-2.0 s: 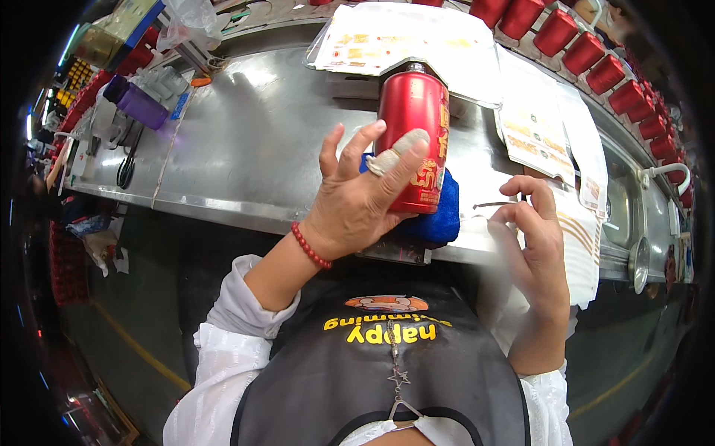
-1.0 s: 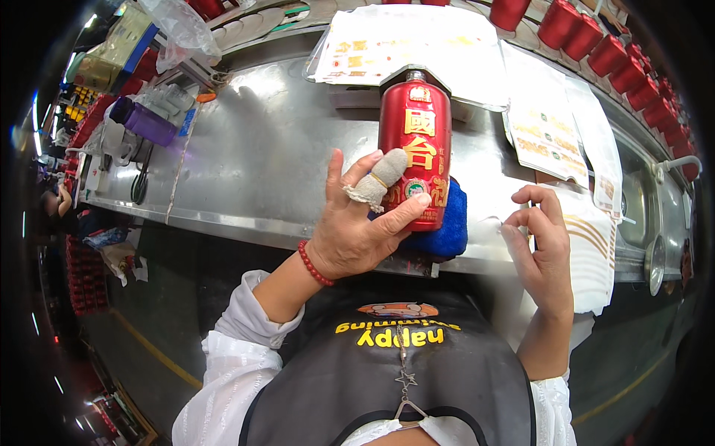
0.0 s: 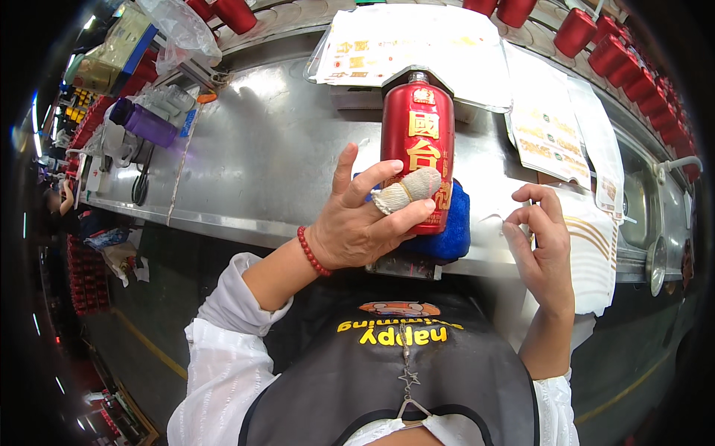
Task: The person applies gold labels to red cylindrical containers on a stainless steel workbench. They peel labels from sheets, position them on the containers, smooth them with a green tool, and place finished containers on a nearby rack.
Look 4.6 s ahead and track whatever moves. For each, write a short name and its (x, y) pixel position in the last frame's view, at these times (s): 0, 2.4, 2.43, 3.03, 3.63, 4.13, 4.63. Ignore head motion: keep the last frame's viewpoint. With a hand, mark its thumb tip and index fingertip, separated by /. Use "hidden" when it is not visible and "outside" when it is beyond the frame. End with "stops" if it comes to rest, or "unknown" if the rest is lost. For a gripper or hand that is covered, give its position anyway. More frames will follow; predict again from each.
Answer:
thin gold strip label: hidden (465, 232) (462, 233) (421, 231) (424, 227) (415, 223) (421, 222)
left hand: (411, 225)/(429, 211) (411, 243)/(403, 161) (418, 257)/(414, 172) (395, 229)/(391, 228) (404, 234)/(406, 212) (366, 217)/(362, 180) (377, 203)/(371, 171)
right hand: (507, 229)/(513, 228) (484, 233)/(495, 233) (479, 235)/(491, 234) (442, 234)/(458, 232) (442, 225)/(458, 226) (440, 223)/(457, 225) (446, 229)/(468, 233)

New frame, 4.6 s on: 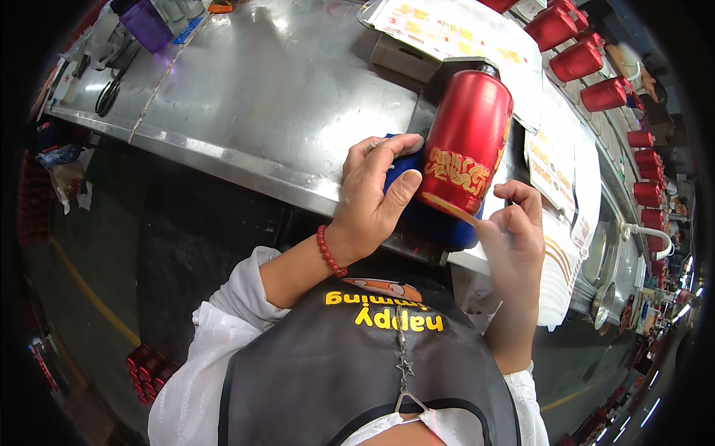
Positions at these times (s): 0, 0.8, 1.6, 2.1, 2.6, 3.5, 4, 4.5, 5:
thin gold strip label: (449, 207) (459, 214) (465, 217) (459, 214) (462, 216) (459, 215) (449, 213) (470, 222) (464, 220)
left hand: (419, 176)/(412, 139) (442, 199)/(415, 137) (449, 199)/(419, 137) (443, 199)/(413, 135) (449, 205)/(416, 136) (444, 204)/(417, 138) (414, 209)/(421, 180) (422, 226)/(445, 239) (410, 218)/(421, 231)
right hand: (474, 222)/(490, 231) (484, 224)/(494, 233) (485, 227)/(498, 235) (479, 221)/(491, 229) (480, 218)/(488, 227) (479, 220)/(491, 229) (483, 217)/(481, 231) (488, 240)/(497, 246) (486, 237)/(495, 243)

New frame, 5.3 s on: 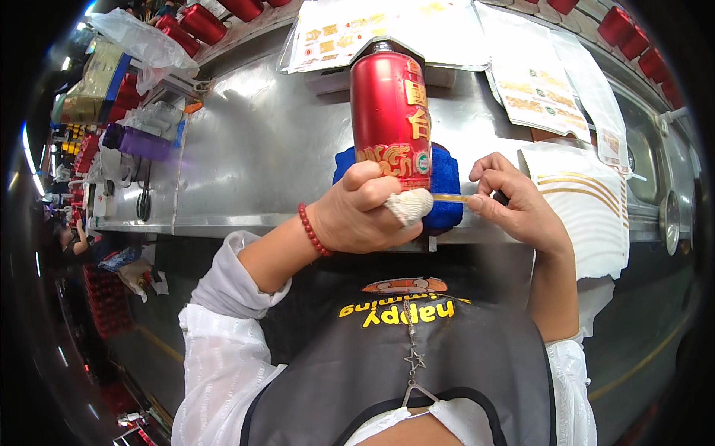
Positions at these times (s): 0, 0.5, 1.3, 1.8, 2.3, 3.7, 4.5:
thin gold strip label: (446, 197) (427, 197) (419, 195) (424, 193) (431, 193) (424, 194) (417, 189)
left hand: (396, 214)/(411, 221) (384, 215)/(395, 223) (380, 216)/(392, 224) (384, 217)/(395, 223) (389, 215)/(399, 221) (391, 214)/(402, 222) (391, 213)/(408, 219)
right hand: (468, 204)/(487, 208) (460, 201)/(481, 203) (452, 197)/(471, 199) (449, 195)/(467, 195) (447, 193)/(465, 193) (443, 194)/(464, 194) (430, 189)/(444, 181)

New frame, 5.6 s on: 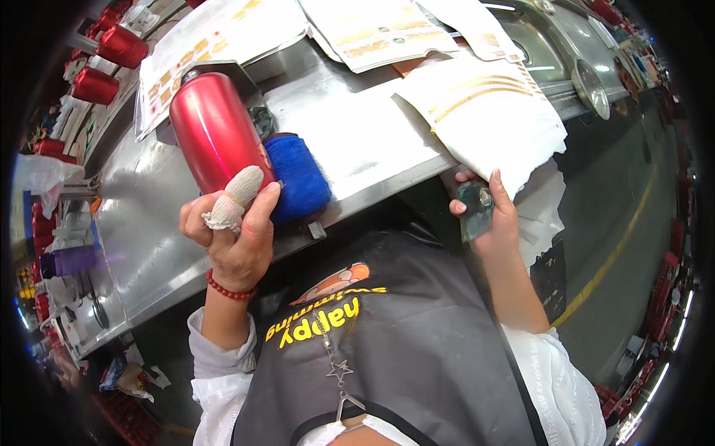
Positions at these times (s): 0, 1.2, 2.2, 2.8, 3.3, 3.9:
left hand: (258, 205)/(274, 189) (263, 212)/(203, 178) (264, 196)/(192, 161) (260, 197)/(192, 158) (250, 198)/(196, 158) (253, 243)/(242, 218)
right hand: (495, 170)/(481, 161) (300, 197)/(277, 138) (302, 198)/(267, 146) unknown

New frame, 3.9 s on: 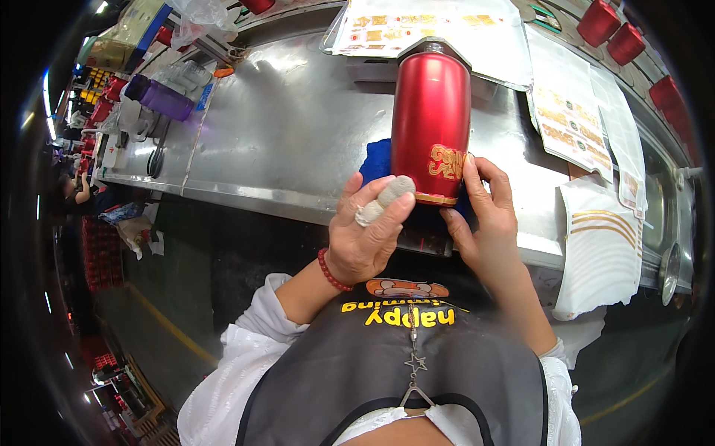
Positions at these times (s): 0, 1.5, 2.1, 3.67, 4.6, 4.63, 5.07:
red bottle with gold lettering: (431, 125) (432, 116) (419, 126) (405, 132) (431, 126) stops
thin gold strip label: (430, 198) (432, 195) (409, 196) (397, 208) (426, 201) stops
dark green scraper: hidden (459, 212) (527, 181) hidden hidden hidden hidden
square gold text label: hidden hidden hidden (643, 192) (531, 99) (516, 103) (444, 102)
left hand: (394, 221)/(406, 197) (432, 194)/(440, 140) (406, 199)/(371, 133) (387, 205)/(358, 142) (433, 205)/(393, 122) stops
right hand: (450, 212)/(464, 157) (459, 195)/(462, 188) (535, 192)/(528, 157) (652, 184)/(655, 186) (552, 82)/(563, 89) (535, 84)/(548, 91) (444, 81)/(458, 80)

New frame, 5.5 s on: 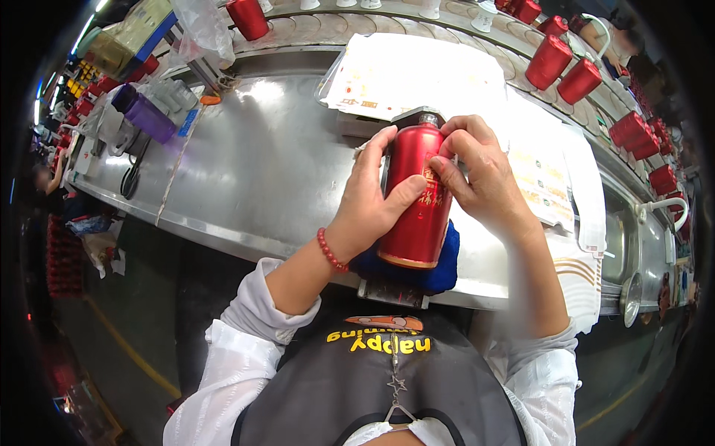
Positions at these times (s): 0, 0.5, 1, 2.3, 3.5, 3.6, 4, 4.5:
dark green scraper: hidden hidden hidden hidden (466, 184) (480, 191) (452, 177) outside
square gold text label: (431, 184) (428, 187) (427, 187) (426, 186) (431, 181) (429, 182) (424, 179) (424, 202)
left hand: (417, 183)/(391, 136) (423, 173)/(398, 131) (416, 165)/(398, 132) (425, 186)/(395, 136) (410, 267)/(383, 195) (409, 266)/(382, 194) (405, 260)/(414, 197) (427, 128)/(422, 151)
right hand: (440, 158)/(448, 154) (436, 208)/(437, 170) (433, 211)/(441, 166) (464, 198)/(467, 155) (459, 197)/(461, 184) (455, 200)/(456, 188) (457, 184)/(459, 164) outside

